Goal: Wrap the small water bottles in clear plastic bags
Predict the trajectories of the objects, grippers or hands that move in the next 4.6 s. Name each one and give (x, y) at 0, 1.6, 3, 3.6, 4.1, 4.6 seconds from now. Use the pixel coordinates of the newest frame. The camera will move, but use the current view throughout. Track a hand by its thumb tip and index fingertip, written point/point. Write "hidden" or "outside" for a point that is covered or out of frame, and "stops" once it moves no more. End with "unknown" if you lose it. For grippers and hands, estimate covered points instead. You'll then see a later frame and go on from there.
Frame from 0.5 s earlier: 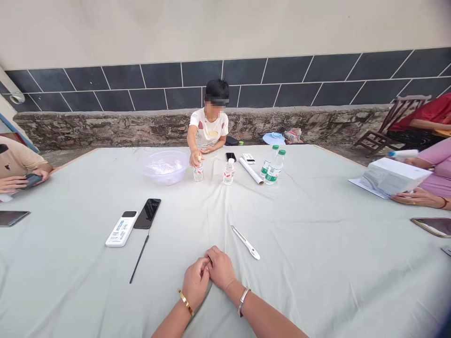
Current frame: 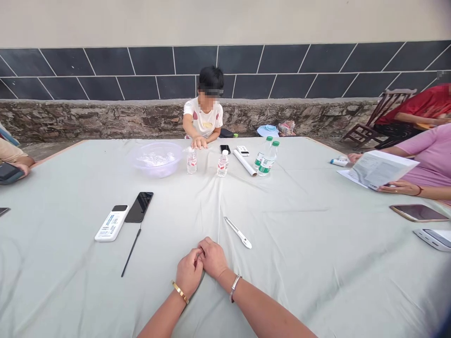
small red-labeled water bottle with clear plastic bag: (223, 164) (196, 179) (187, 241) (190, 237) (204, 249) (202, 251)
white utility knife: (240, 234) hidden (225, 250) (238, 227) stops
left hand: (198, 258)/(203, 254) (204, 254)/(206, 256) (181, 234)/(188, 232) (191, 237)/(184, 230) (194, 241)/(193, 237) (196, 245)/(194, 238)
right hand: (203, 250)/(199, 252) (194, 184)/(196, 186) (227, 251)/(225, 251) (236, 234)/(236, 224) (208, 242)/(203, 235) (205, 247)/(208, 237)

